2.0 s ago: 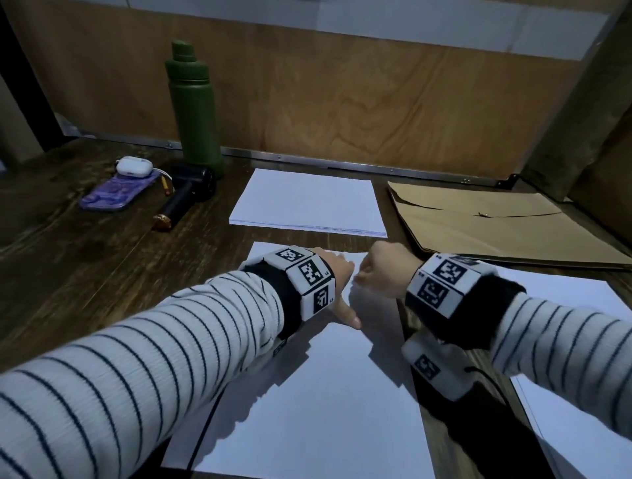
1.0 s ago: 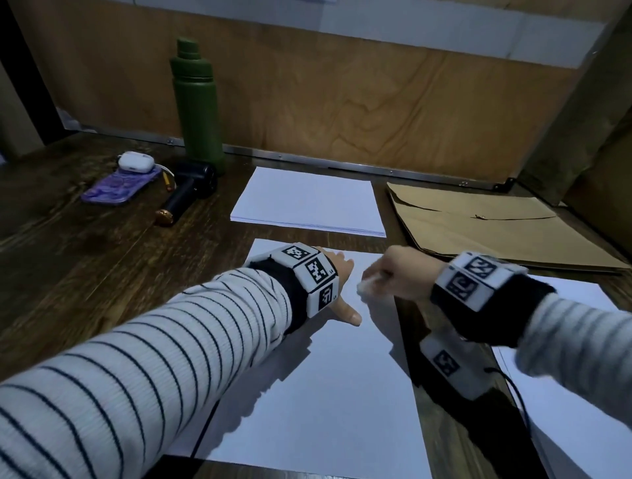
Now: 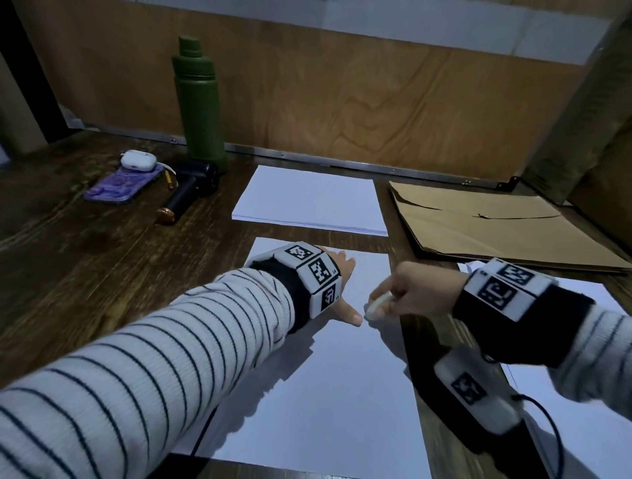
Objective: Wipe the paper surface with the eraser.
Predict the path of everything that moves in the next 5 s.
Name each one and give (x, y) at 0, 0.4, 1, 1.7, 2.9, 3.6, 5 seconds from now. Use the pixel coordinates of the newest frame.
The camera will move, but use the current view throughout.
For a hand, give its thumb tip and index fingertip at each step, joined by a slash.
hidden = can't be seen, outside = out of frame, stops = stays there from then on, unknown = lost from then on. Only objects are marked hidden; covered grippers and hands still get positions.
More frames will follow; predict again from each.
small white eraser: (377, 306) (358, 282) (367, 287) (381, 308) (375, 267) (390, 301) (394, 290)
left hand: (361, 321)/(355, 255) (359, 320)/(345, 263) (360, 320)/(342, 270) (372, 329)/(353, 263) (370, 324)/(362, 255) stops
right hand: (369, 313)/(363, 308) (358, 277)/(363, 282) (358, 287)/(366, 286) (371, 311)/(373, 312) (365, 269)/(367, 267) (381, 313)/(375, 312) (385, 298)/(383, 297)

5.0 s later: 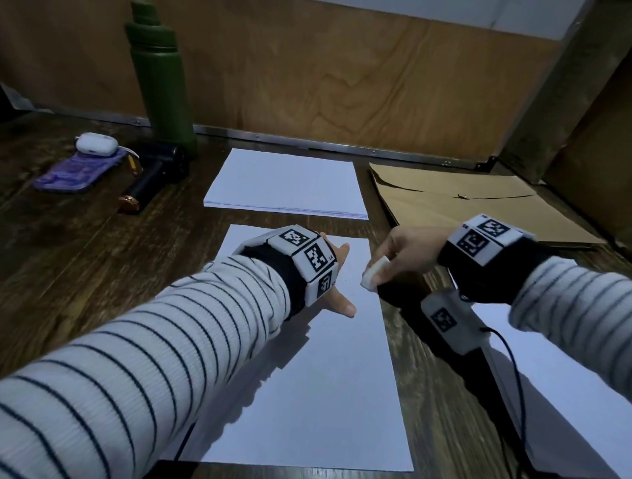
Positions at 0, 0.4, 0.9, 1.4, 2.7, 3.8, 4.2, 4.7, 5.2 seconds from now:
small white eraser: (374, 274) (381, 276) (376, 274) (374, 277) hidden hidden hidden (299, 266) (314, 274)
left hand: (351, 312)/(347, 237) (350, 312)/(347, 237) (350, 314)/(346, 239) (352, 314)/(345, 238) (295, 306)/(305, 241) (296, 304)/(299, 242) (297, 304)/(297, 239) (296, 306)/(299, 239) (305, 301)/(299, 234)
right hand: (365, 282)/(363, 282) (373, 289)/(366, 286) (366, 284)/(364, 282) (360, 283)/(361, 279) (306, 261)/(308, 262) (303, 243)/(311, 244) (308, 243)/(318, 244) (295, 266)/(302, 268) (303, 277)/(306, 276)

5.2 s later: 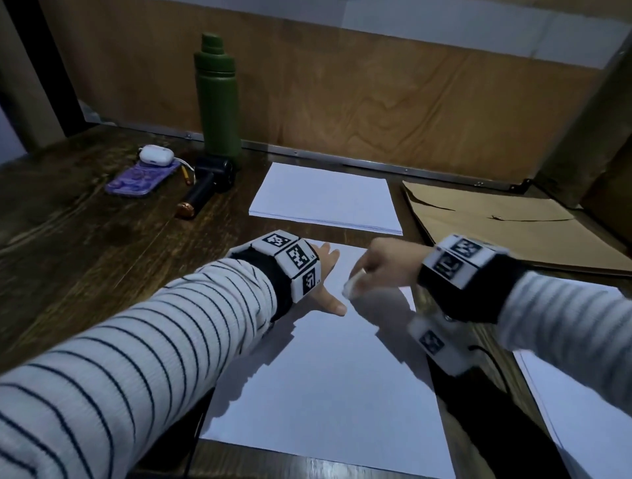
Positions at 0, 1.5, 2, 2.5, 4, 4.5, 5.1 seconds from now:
small white eraser: (354, 284) (363, 260) (366, 264) (370, 278) (346, 287) (356, 296) (354, 261)
right hand: (344, 286)/(345, 286) (355, 262)/(358, 261) (357, 265)/(360, 265) (362, 279)/(363, 282) (339, 285)/(341, 287) (343, 302)/(348, 311) (351, 260)/(353, 264)

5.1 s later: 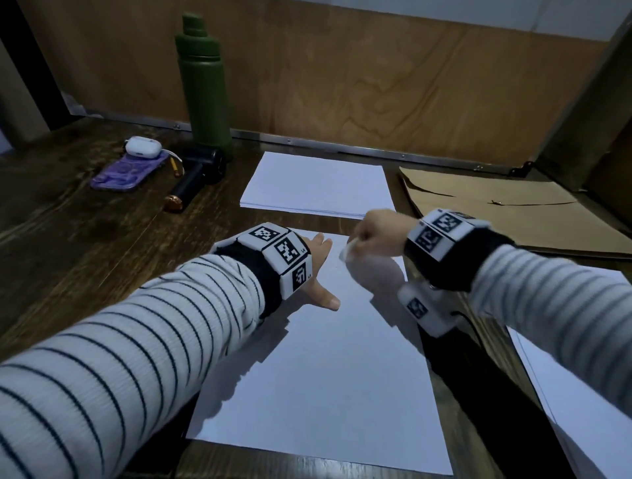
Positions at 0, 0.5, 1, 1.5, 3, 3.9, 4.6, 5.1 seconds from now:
small white eraser: (349, 251) (355, 245) (361, 250) (388, 268) hidden hidden (299, 248) (291, 252)
left hand: (336, 306)/(329, 235) (337, 304)/(331, 235) (338, 305)/(329, 235) (320, 285)/(323, 235) (280, 307)/(292, 233) (279, 307)/(293, 235) (280, 305)/(289, 229) (280, 305)/(289, 230)
right hand: (345, 250)/(347, 255) (349, 247)/(351, 246) (351, 252)/(354, 250) (380, 266)/(378, 272) (313, 245)/(321, 249) (301, 251)/(312, 258) (295, 250)/(310, 252) (289, 259)/(313, 253)

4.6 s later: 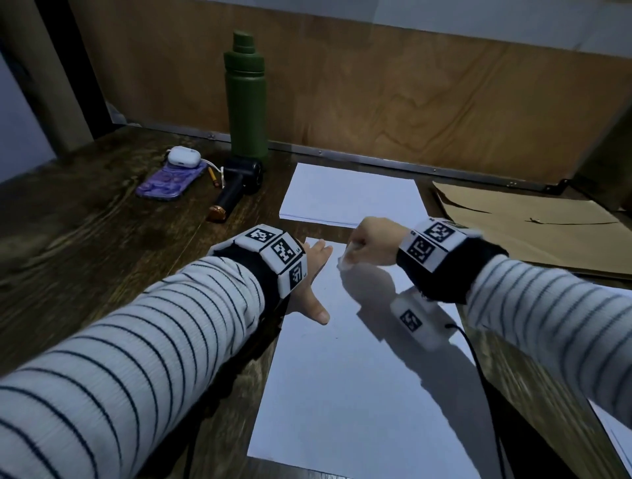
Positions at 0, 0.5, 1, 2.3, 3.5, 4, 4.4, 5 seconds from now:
small white eraser: (344, 263) (338, 267) (344, 292) (349, 247) (363, 272) (368, 273) (375, 278) (384, 290)
right hand: (339, 264)/(355, 267) (334, 274)/(362, 268) (338, 292)/(353, 292) (348, 248)/(362, 258) (360, 278)/(355, 279) (362, 282)/(356, 284) (367, 289)/(362, 288) (377, 292)/(374, 296)

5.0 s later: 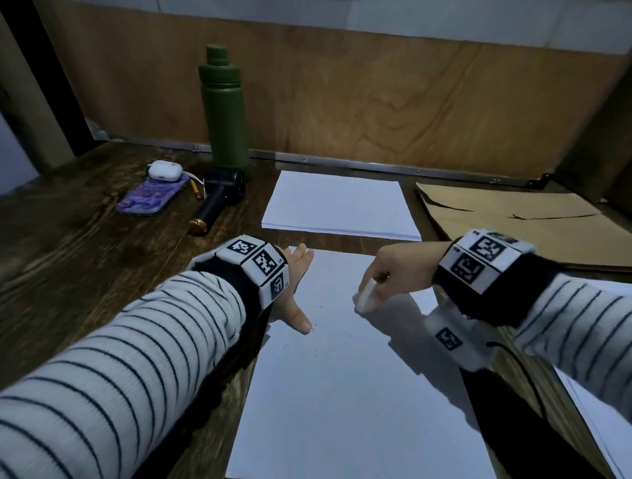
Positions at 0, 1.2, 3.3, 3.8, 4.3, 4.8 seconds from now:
small white eraser: (366, 295) (448, 308) (478, 324) (477, 322) (477, 321) (472, 319)
left hand: (305, 330)/(310, 247) (354, 388)/(273, 296) unknown
right hand: (359, 299)/(357, 302) (456, 297)/(437, 314) (464, 337)/(486, 342) (459, 333)/(483, 340) (461, 334)/(484, 340) (456, 329)/(483, 340)

